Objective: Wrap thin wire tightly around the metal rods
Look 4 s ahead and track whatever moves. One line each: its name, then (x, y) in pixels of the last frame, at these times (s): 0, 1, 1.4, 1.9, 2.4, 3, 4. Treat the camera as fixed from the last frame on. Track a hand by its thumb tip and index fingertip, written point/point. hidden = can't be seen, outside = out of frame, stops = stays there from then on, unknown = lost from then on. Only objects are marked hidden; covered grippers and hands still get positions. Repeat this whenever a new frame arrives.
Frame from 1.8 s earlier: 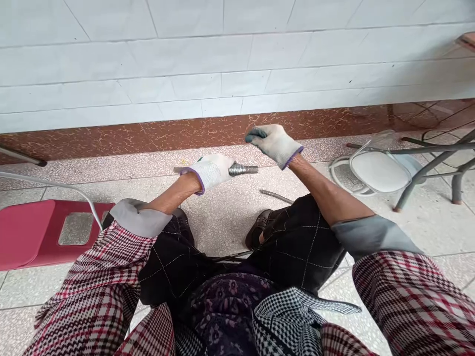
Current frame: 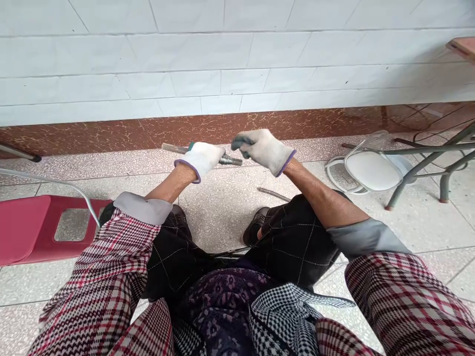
metal rod with thick wire coil: (203, 154) (206, 151) (206, 158) (212, 144) (203, 132) (190, 129) (208, 163)
thin wire: hidden hidden hidden (233, 136) (233, 128) (222, 132) hidden
left hand: (216, 158)/(217, 159) (219, 150)/(217, 151) (216, 161)/(217, 162) (227, 149)/(229, 147) (220, 138)/(226, 133) (209, 124)/(215, 122) (220, 167)/(220, 168)
right hand: (237, 149)/(229, 152) (228, 169)/(225, 172) (240, 152)/(236, 157) (240, 141)/(237, 143) (245, 141)/(241, 144) (241, 156)/(232, 158) (245, 147)/(237, 149)

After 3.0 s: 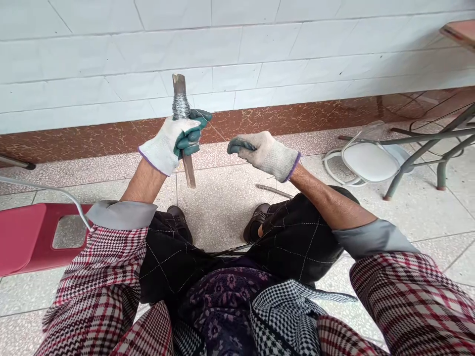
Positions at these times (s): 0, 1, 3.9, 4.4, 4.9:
metal rod with thick wire coil: (183, 129) (205, 163) (198, 157) (197, 155) (203, 148)
left hand: (202, 123)/(209, 121) (217, 166)/(217, 167) (214, 164)/(211, 161) (217, 158)/(213, 154) (212, 145)/(211, 146)
right hand: (236, 154)/(227, 157) (241, 145)/(232, 148) unknown

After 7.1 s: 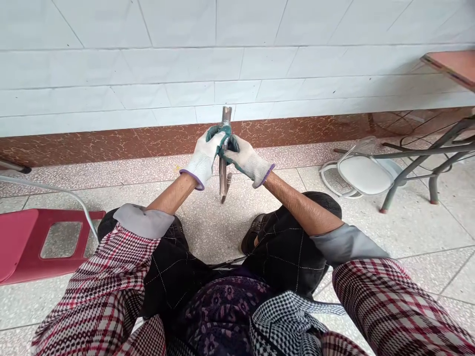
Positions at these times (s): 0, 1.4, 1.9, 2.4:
metal rod with thick wire coil: (224, 153) (407, 140) (388, 150) (375, 148)
slightly bent metal rod: (229, 182) (229, 182) (229, 182) (229, 204)
right hand: (218, 154)/(219, 148) (401, 86)/(405, 146) (422, 118)/(399, 138) (400, 116)/(370, 123)

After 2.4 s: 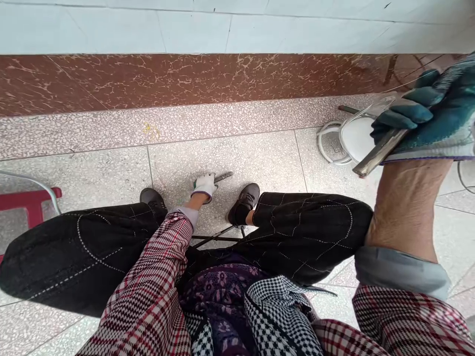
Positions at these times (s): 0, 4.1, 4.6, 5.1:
metal rod with thick wire coil: (416, 121) (311, 139) (233, 128) (225, 159)
right hand: outside/(438, 81) (275, 133)/(279, 129) (234, 131)/(235, 123) (239, 95)/(236, 96)

